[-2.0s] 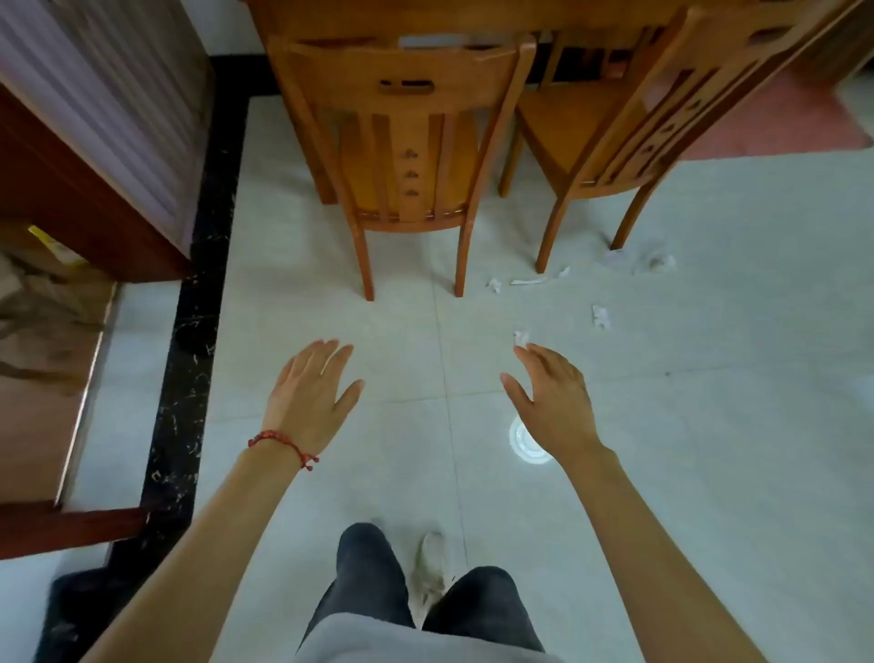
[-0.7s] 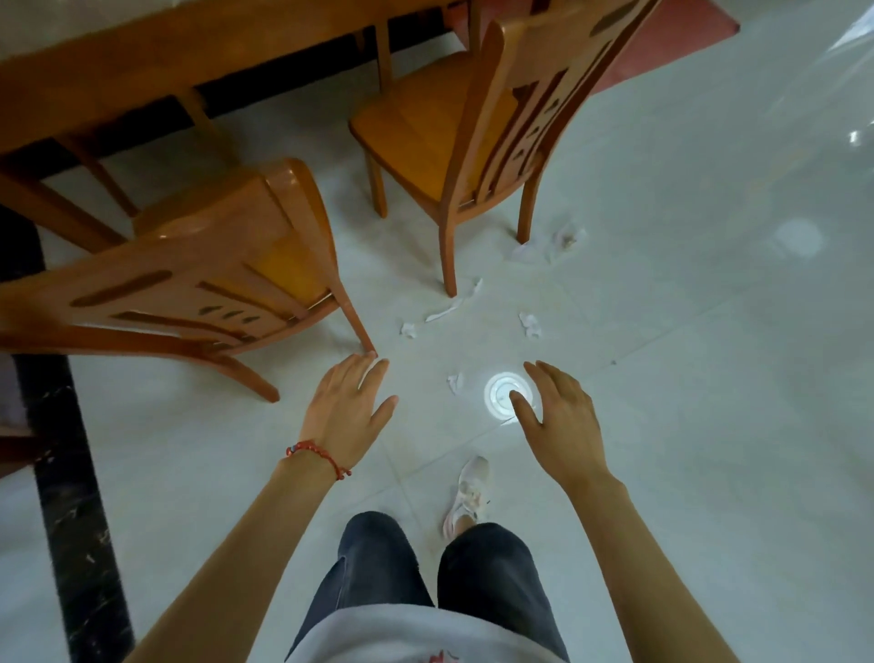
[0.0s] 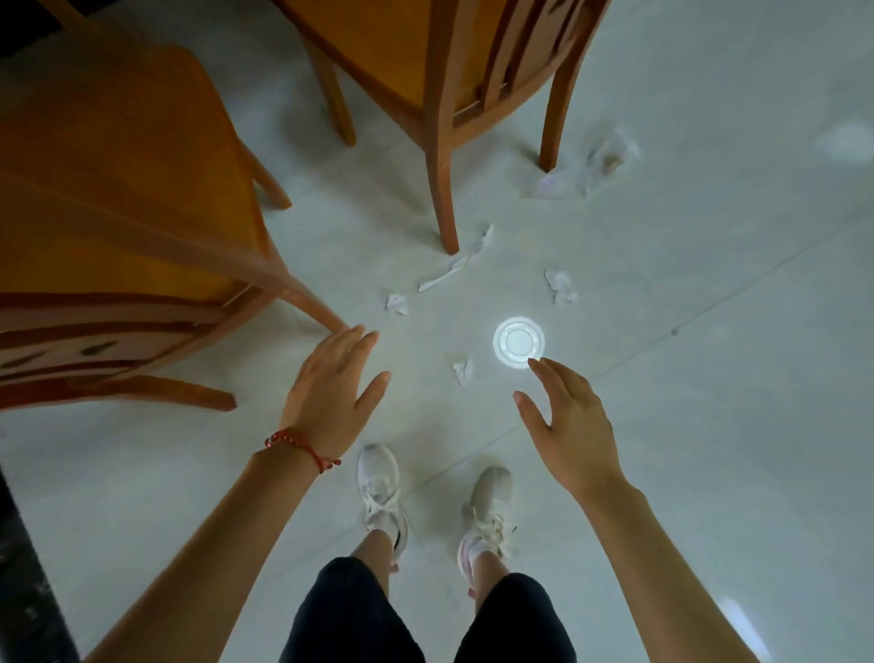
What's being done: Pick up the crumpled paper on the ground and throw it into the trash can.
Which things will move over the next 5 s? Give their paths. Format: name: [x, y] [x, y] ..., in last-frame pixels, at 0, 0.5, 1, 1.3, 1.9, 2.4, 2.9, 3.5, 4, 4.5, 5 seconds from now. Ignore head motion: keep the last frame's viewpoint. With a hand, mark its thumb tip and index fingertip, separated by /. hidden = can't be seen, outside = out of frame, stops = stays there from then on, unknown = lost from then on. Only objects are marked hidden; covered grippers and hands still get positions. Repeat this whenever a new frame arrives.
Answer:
small crumpled white paper: [396, 303] [396, 303] [396, 303] [396, 302] [411, 328] [413, 347] [424, 353] [430, 361] [471, 311] [271, 82] [172, 244]
crumpled white paper: [463, 370] [463, 370] [463, 370] [463, 370] [463, 370] [460, 373] [473, 364] [494, 369] [607, 325] outside outside
left hand: [389, 365]/[371, 334] [405, 340]/[397, 322] [404, 316]/[395, 300] [406, 310]/[391, 294] [413, 327]/[408, 320] [415, 346]/[413, 337] [428, 351]/[423, 342] [434, 359]/[429, 346] [475, 305]/[470, 281] [267, 18]/[271, 35] [141, 219]/[154, 221]
right hand: [519, 394]/[531, 364] [489, 362]/[498, 346] [471, 356]/[476, 342] [470, 348]/[475, 335] [465, 354]/[469, 343] [461, 367]/[457, 367] [470, 359]/[470, 353] [491, 357]/[493, 348] [604, 297]/[608, 276] outside outside

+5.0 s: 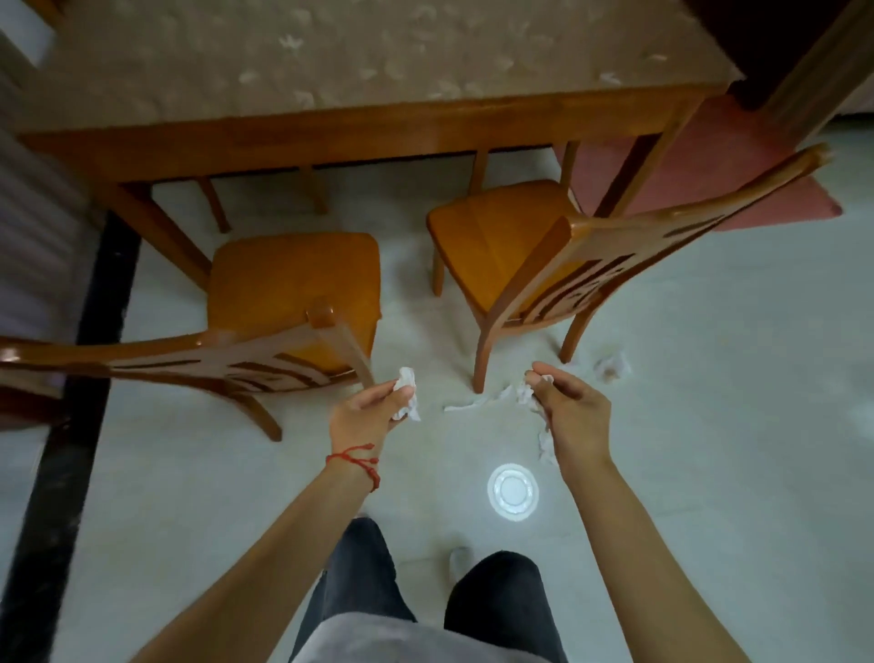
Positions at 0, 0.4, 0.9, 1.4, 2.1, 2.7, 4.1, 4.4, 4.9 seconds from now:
small crumpled white paper: [406, 392] [345, 450] outside outside outside hidden outside outside outside
crumpled white paper: [531, 392] [459, 394] [226, 578] outside outside outside outside outside outside
left hand: [407, 389]/[399, 382] [343, 444]/[342, 441] outside outside outside unknown
right hand: [528, 376]/[530, 364] [453, 380]/[451, 365] [205, 559]/[207, 536] outside outside outside outside outside outside

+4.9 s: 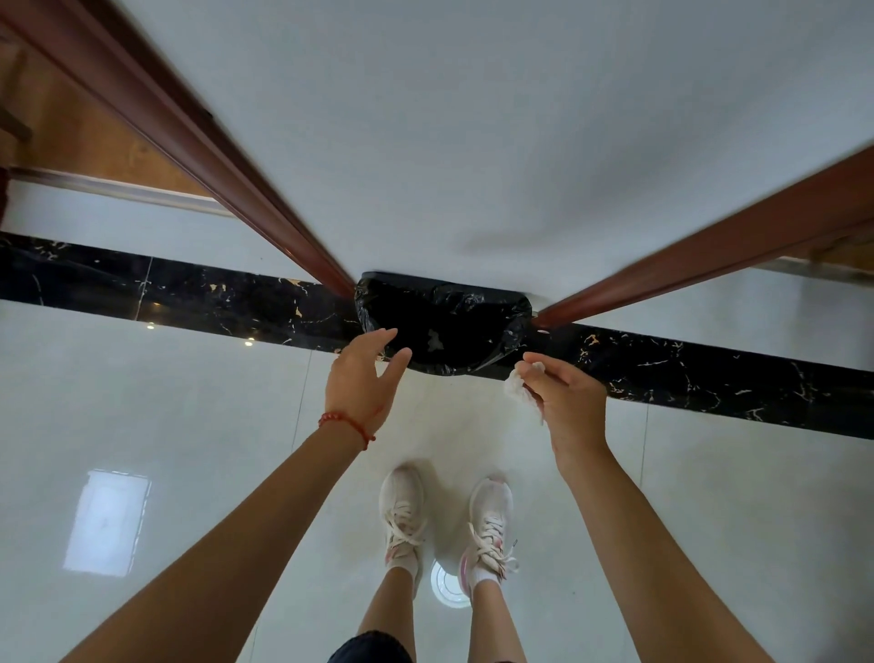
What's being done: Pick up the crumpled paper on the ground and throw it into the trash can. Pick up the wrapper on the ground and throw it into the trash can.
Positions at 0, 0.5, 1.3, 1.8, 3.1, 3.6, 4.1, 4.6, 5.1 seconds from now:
crumpled white paper: [522, 388] [457, 338] [444, 351] hidden hidden hidden hidden hidden hidden
left hand: [404, 346]/[393, 329] [377, 364]/[362, 335] [424, 407]/[397, 362] [724, 636]/[578, 455] unknown
right hand: [520, 365]/[522, 351] [458, 324]/[466, 344] [558, 390]/[579, 340] outside unknown

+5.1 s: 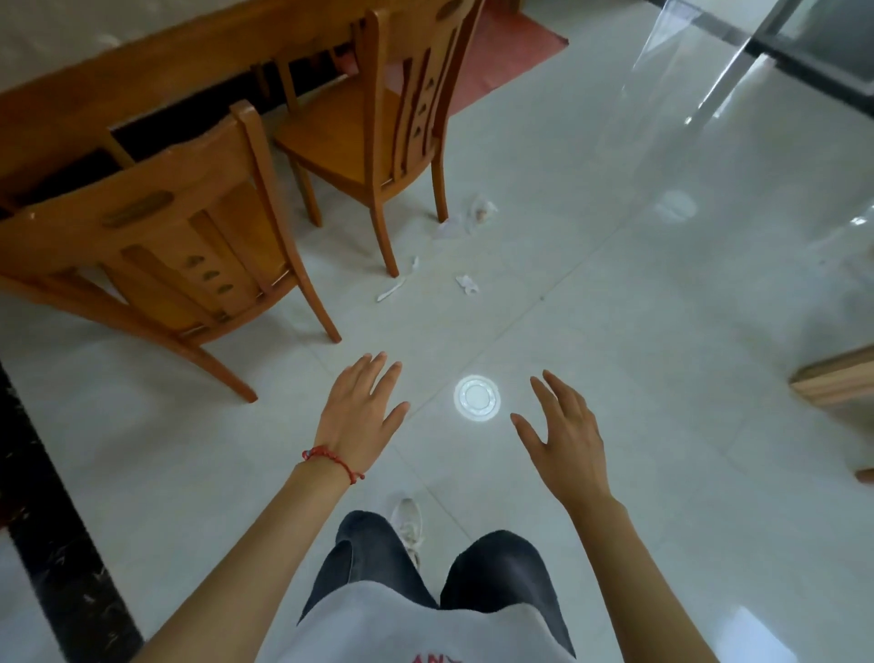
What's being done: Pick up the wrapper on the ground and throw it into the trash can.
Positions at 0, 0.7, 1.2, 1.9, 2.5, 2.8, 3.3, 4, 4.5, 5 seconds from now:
long white and yellow wrapper: [399, 283] [399, 283] [399, 283] [399, 283] [399, 283] [399, 283] [403, 281] [417, 281] [427, 301] [425, 301]
left hand: [401, 408]/[388, 371] [461, 237]/[439, 237] [446, 191]/[431, 183] [449, 188]/[434, 190] [430, 254]/[419, 254] [421, 269]/[410, 268] [411, 276]/[406, 274] [418, 275]/[419, 277] [435, 280]/[435, 283] [432, 279]/[433, 282]
right hand: [515, 418]/[532, 383] [538, 230]/[544, 208] [511, 174]/[520, 164] [500, 184]/[505, 185] [475, 258]/[479, 250] [468, 271]/[471, 261] [464, 275]/[464, 264] [466, 279]/[467, 270] [466, 291]/[459, 275] [462, 283]/[463, 285]

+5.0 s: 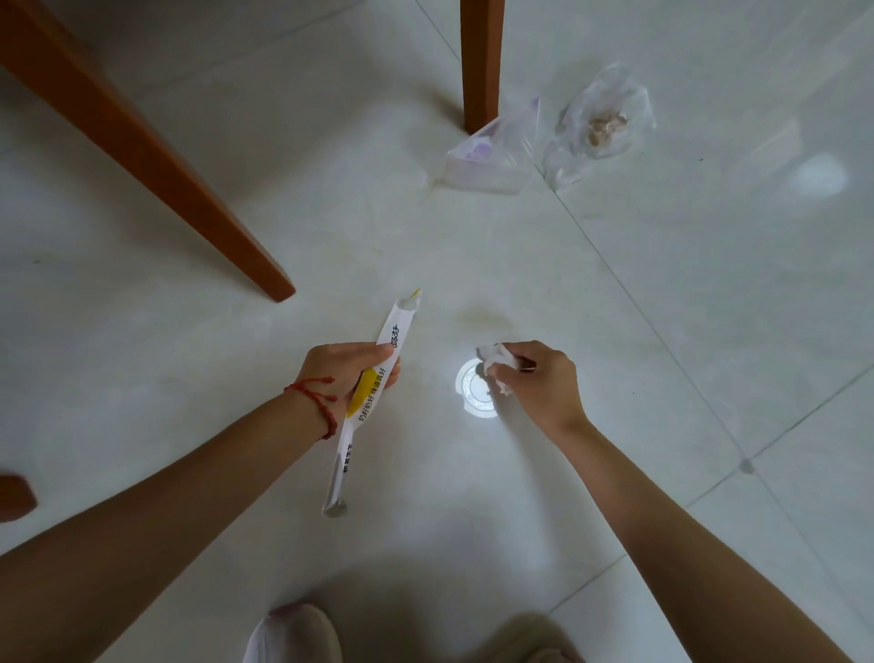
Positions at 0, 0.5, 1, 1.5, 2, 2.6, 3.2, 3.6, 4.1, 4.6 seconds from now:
long white and yellow wrapper: [370, 387] [378, 425] outside hidden hidden hidden hidden hidden hidden hidden
larger crumpled white paper: [497, 365] [533, 398] [848, 534] hidden hidden hidden hidden hidden hidden hidden
left hand: [390, 348]/[397, 353] [397, 377]/[404, 383] [473, 491]/[489, 514] unknown
right hand: [498, 371]/[499, 376] [524, 393]/[525, 389] outside/[855, 520] unknown

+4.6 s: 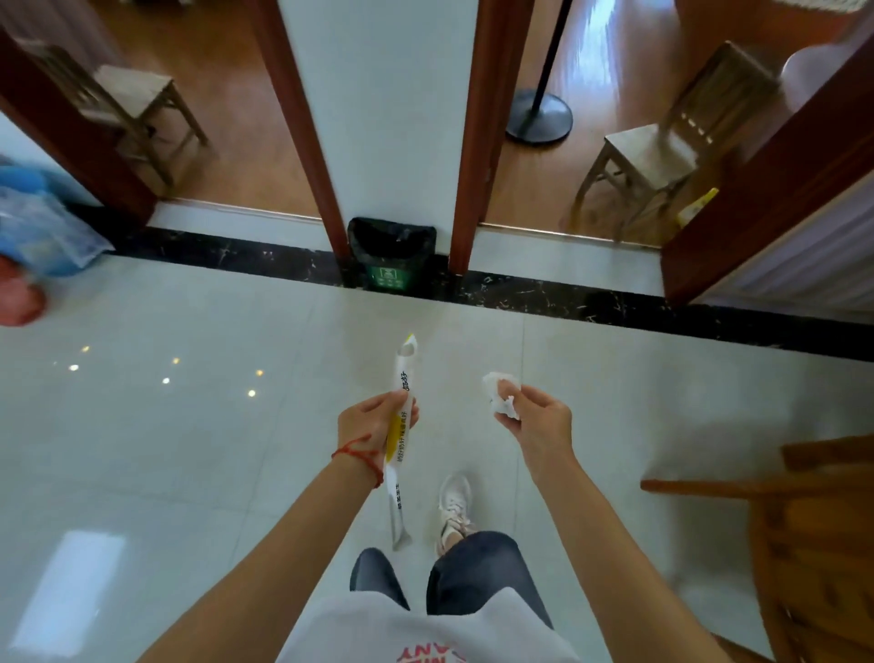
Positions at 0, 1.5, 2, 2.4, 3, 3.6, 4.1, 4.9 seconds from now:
long white and yellow wrapper: [397, 435] [366, 199] [370, 227] [376, 219] [368, 204] [368, 204] [368, 204] hidden
larger crumpled white paper: [501, 394] [428, 194] [421, 218] [417, 215] [410, 218] [395, 220] [378, 182] hidden
left hand: [408, 395]/[413, 399] [366, 190]/[368, 195] [368, 223]/[371, 229] [370, 217]/[372, 223] [366, 209]/[363, 210] [359, 216]/[355, 211] [363, 185]/[357, 178] [399, 84]/[390, 84]
right hand: [500, 381]/[503, 382] [425, 194]/[424, 196] [421, 220]/[418, 216] [418, 215]/[416, 214] [410, 217]/[410, 217] [400, 214]/[405, 222] [398, 182]/[405, 181] [440, 86]/[451, 95]

